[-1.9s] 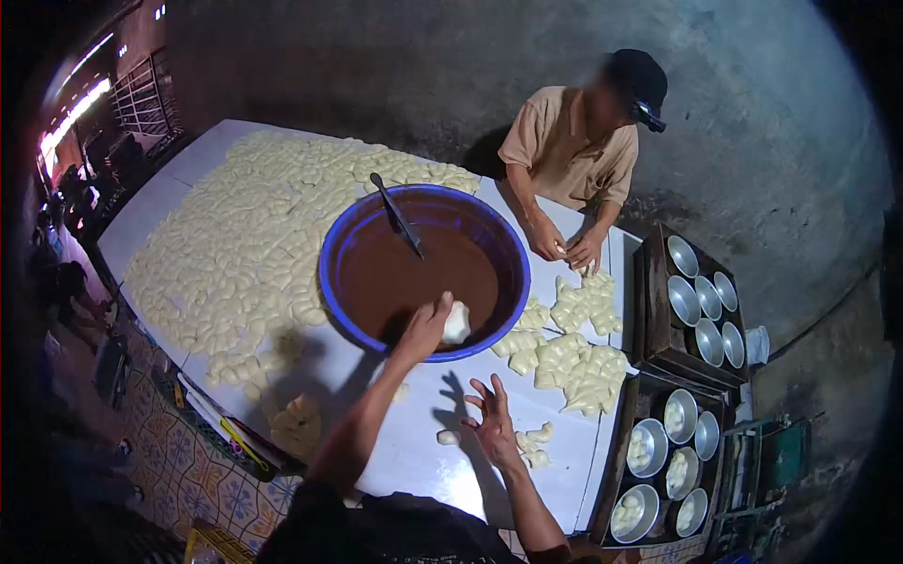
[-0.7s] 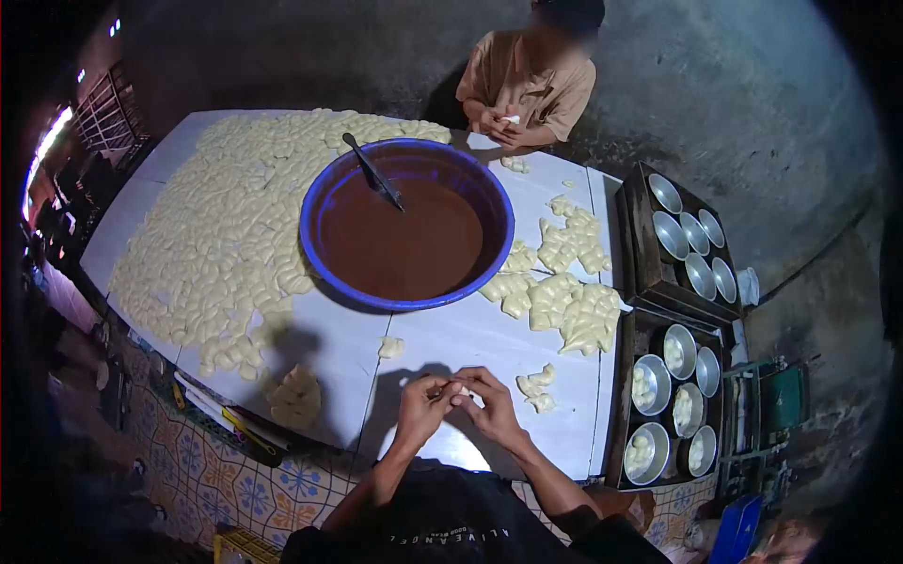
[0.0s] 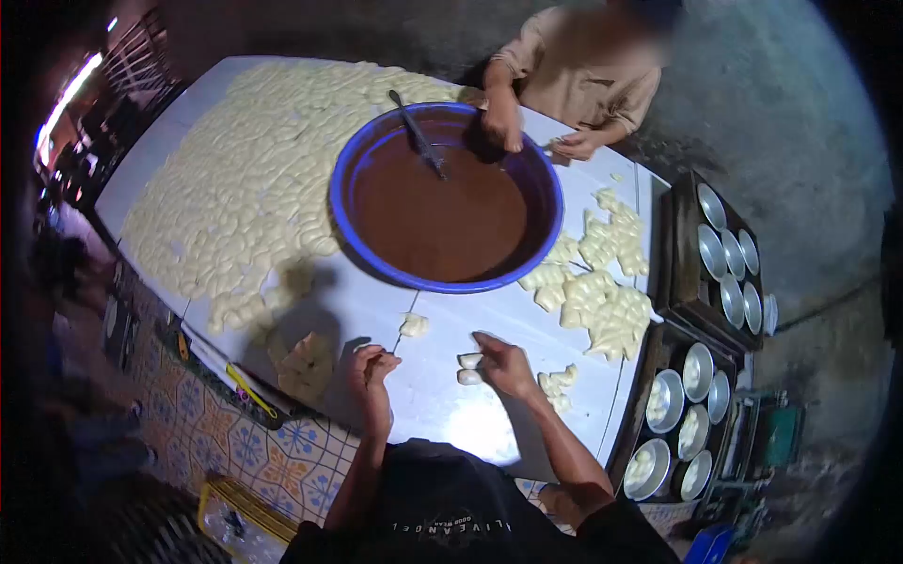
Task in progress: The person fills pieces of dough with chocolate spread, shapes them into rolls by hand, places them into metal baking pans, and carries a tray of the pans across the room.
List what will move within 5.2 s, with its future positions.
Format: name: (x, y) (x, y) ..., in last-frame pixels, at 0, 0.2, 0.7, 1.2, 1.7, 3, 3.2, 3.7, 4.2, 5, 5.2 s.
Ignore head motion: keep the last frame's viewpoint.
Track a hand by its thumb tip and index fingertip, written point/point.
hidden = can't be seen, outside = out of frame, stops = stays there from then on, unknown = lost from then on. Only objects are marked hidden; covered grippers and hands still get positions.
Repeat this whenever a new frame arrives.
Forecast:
pale dough piece: (413, 326) (414, 326) (450, 376) (520, 316) (495, 282) (480, 361) (476, 345) stops
pale dough piece: (559, 402) (559, 402) (559, 402) (559, 402) (559, 402) (559, 402) (559, 402) (555, 395) (497, 380) (454, 262) (463, 286)
left hand: (385, 356)/(384, 347) (372, 360)/(373, 352) (442, 373)/(447, 363) (445, 291)/(507, 290) (496, 239)/(492, 271) (453, 381)/(439, 351) (462, 380)/(449, 364) (463, 380)/(458, 360) (497, 395)/(492, 369) (490, 221)/(469, 238) (493, 232)/(468, 258)
right hand: (477, 359)/(469, 339) (436, 337)/(432, 311) (452, 371)/(445, 355) (536, 375)/(506, 313) (516, 338)/(504, 315) (475, 369)/(467, 346) (482, 351)/(474, 330) (560, 400)/(584, 383) (498, 382)/(504, 361) (518, 355)/(520, 311) (518, 344)/(511, 314)

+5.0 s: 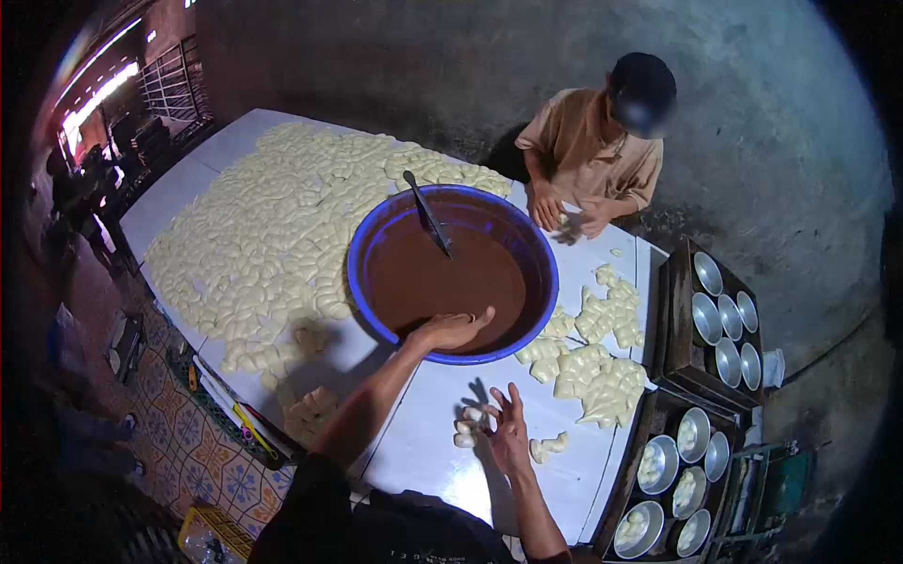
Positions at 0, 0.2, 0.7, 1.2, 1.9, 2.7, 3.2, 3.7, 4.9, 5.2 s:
pale dough piece: (454, 336) (461, 357) (480, 417) (479, 459) (487, 437) stops
pale dough piece: (539, 450) (539, 450) (539, 450) (539, 450) (543, 444) (499, 456) (484, 324) (478, 398) (504, 415) (486, 415)
left hand: (487, 301)/(469, 314) (488, 312)/(466, 332) (484, 424)/(486, 407) (482, 443)/(480, 439) (458, 437)/(443, 408) (488, 448)/(490, 443) (484, 305)/(487, 317) (465, 361)/(492, 378) (460, 426)/(448, 405) (466, 426)/(452, 403)
right hand: (506, 420)/(512, 381) (507, 411)/(504, 384) (485, 434)/(487, 416) (485, 452)/(487, 438) (526, 458)/(533, 434) (509, 438)/(499, 423) (508, 441)/(533, 381) (501, 409)/(488, 396) (497, 422)/(501, 404) (524, 428)/(527, 412)

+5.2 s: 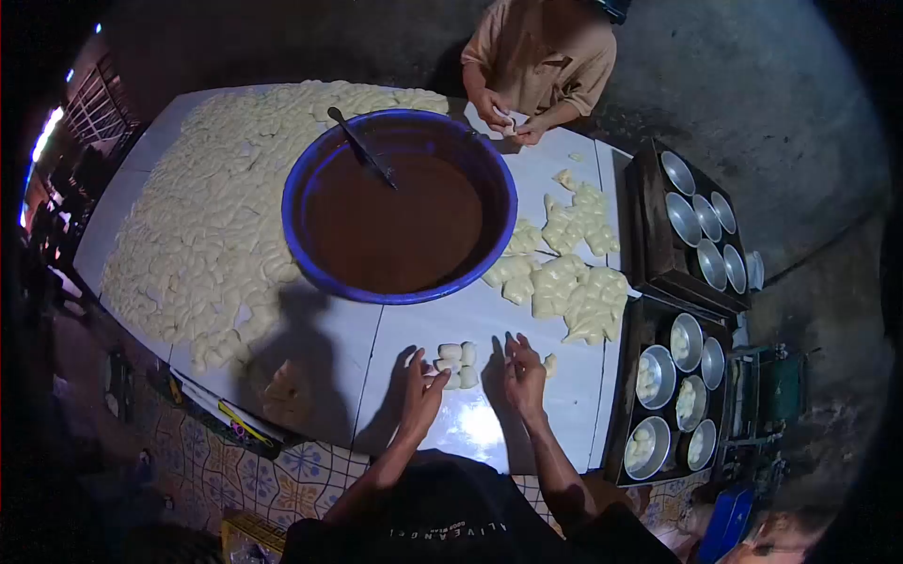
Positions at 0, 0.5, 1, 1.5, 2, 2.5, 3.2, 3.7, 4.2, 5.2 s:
pale dough roll: (450, 381) (450, 381) (450, 381) (450, 381) (450, 381) (450, 381) (450, 381) (450, 381) (443, 373) (704, 362)
pale dough piece: (446, 365) (446, 365) (446, 365) (446, 365) (446, 365) (446, 365) (446, 365) (446, 365) (424, 352) (692, 360)
pale dough piece: (449, 351) (449, 351) (449, 351) (449, 351) (449, 351) (449, 351) hidden hidden (440, 357) (704, 362)
pale dough piece: (468, 376) hidden hidden hidden hidden hidden hidden hidden (449, 382) (709, 363)
pale dough piece: (468, 352) (468, 352) (468, 352) (468, 352) (468, 352) (468, 352) (468, 352) (468, 352) (446, 366) (695, 360)
pale dough piece: (549, 364) (469, 376) (474, 368) (460, 359) (447, 350) (444, 393) hidden hidden (449, 372) (701, 361)
left hand: (444, 369)/(424, 346) (462, 385)/(464, 365) (425, 368)/(461, 355) (444, 246)/(421, 275) (440, 350)/(438, 330) (438, 387)/(425, 374) (300, 401)/(279, 394) (304, 387)/(275, 373) (312, 392)/(287, 380) (321, 412)/(299, 411)
right hand: (507, 359)/(507, 340) (470, 386)/(471, 368) (462, 382)/(447, 342) (478, 356)/(485, 310) (453, 368)/(454, 344) (442, 391)/(437, 384) (427, 371)/(391, 350) (453, 401)/(429, 359) (448, 361)/(439, 349) (717, 354)/(722, 352)

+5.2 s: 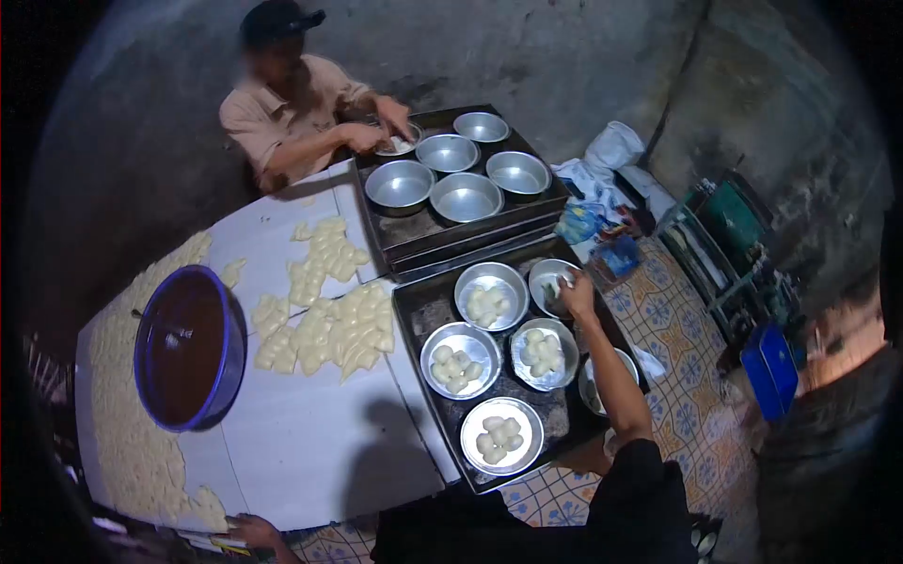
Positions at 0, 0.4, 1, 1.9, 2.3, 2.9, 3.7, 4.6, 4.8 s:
pale dough piece: hidden hidden (204, 505) (195, 497) (186, 501) (196, 493) (237, 483) (224, 429) (230, 444)
pale dough piece: hidden hidden hidden (205, 491) (205, 503) (319, 453) stops
pale dough piece: hidden hidden hidden (209, 490) (325, 411) stops
left hand: (238, 513)/(226, 518) (240, 514)/(227, 521) (202, 518)/(190, 511) (178, 499)/(180, 493) (169, 497)/(172, 489) (180, 488)/(181, 474) (224, 474)/(237, 462) (173, 414)/(212, 411) (222, 453)/(220, 432)
right hand: (560, 273)/(570, 264) (431, 366)/(428, 354) (200, 491)/(190, 484) (197, 496)/(189, 484) (286, 439)/(287, 421) (294, 457)/(297, 439) (208, 485)/(211, 469) (239, 430)/(237, 427) (239, 458)/(231, 442)

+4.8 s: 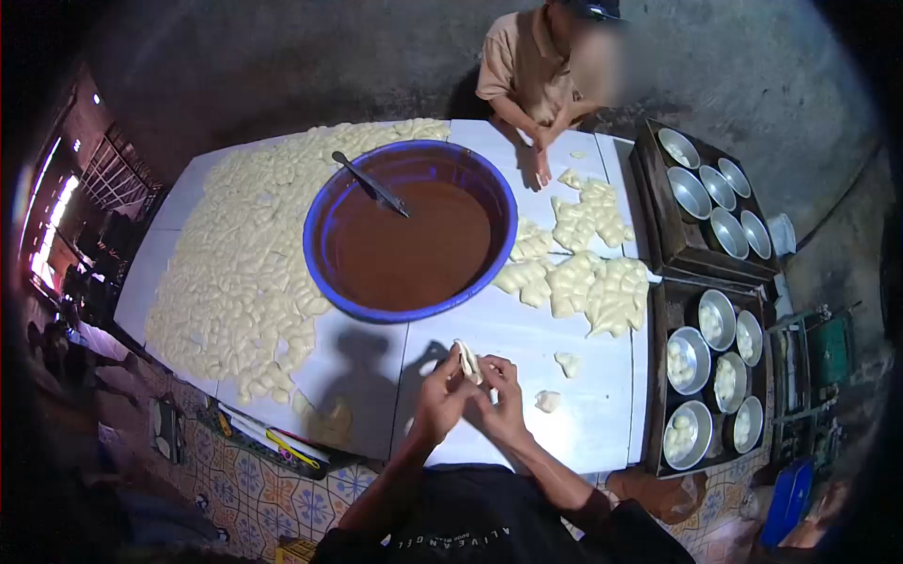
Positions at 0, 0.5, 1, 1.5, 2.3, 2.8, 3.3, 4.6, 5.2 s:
pale dough piece: (468, 362) (486, 420) (491, 417) (491, 420) stops
pale dough piece: (547, 400) (547, 400) (547, 400) (492, 396) (421, 248) (478, 355) (494, 400) hidden hidden
pale dough piece: (567, 364) (567, 364) (567, 364) (567, 364) (567, 364) (567, 364) (567, 364) (502, 379) (510, 373)
left hand: (468, 371)/(465, 345) (482, 413)/(479, 411) (482, 435)/(487, 407) (484, 402)/(485, 384) (435, 241)/(434, 254) (425, 307)/(476, 326) (489, 400)/(493, 392) (492, 395)/(488, 372) (417, 349)/(500, 346)
right hand: (475, 382)/(474, 360) (490, 412)/(487, 401) (500, 426)/(506, 389) (493, 407)/(493, 383) (510, 388)/(512, 324) (498, 357)/(488, 357) (499, 393)/(497, 384) (502, 385)/(504, 364) (499, 409)/(492, 343)

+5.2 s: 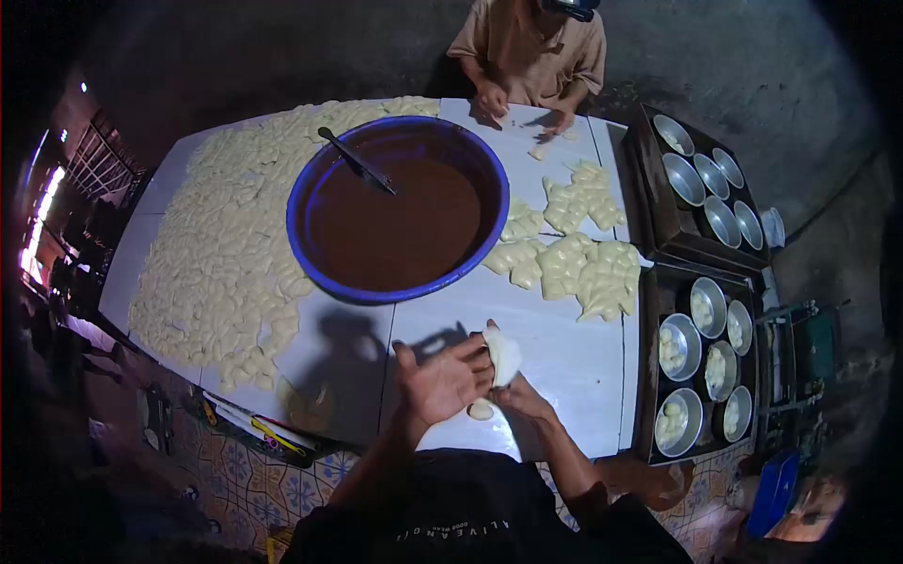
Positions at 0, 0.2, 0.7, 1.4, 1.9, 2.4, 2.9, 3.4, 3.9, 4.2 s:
pale dough piece: (501, 357) (422, 241) (473, 336) (482, 391) (484, 379) (482, 380) (479, 381) (476, 382) hidden hidden
pale dough piece: (451, 357) (451, 357) (451, 357) (451, 357) (451, 357) (438, 367) (475, 386) (425, 272) (467, 342) (487, 375)
left hand: (405, 331)/(492, 328) (407, 218)/(420, 227) (429, 293)/(471, 307) (480, 379)/(478, 373) (426, 385)/(405, 350) (409, 372)/(411, 361) (444, 375)/(469, 366) (439, 229)/(431, 256) (443, 328)/(459, 324) (477, 380)/(478, 365)
right hand: (492, 394)/(483, 325) (499, 374)/(499, 308) (492, 336)/(477, 330) (484, 388)/(481, 380) (487, 388)/(476, 368) (433, 373)/(428, 353) (455, 392)/(444, 362) (493, 352)/(494, 308) (476, 361)/(473, 341) (493, 371)/(494, 359)

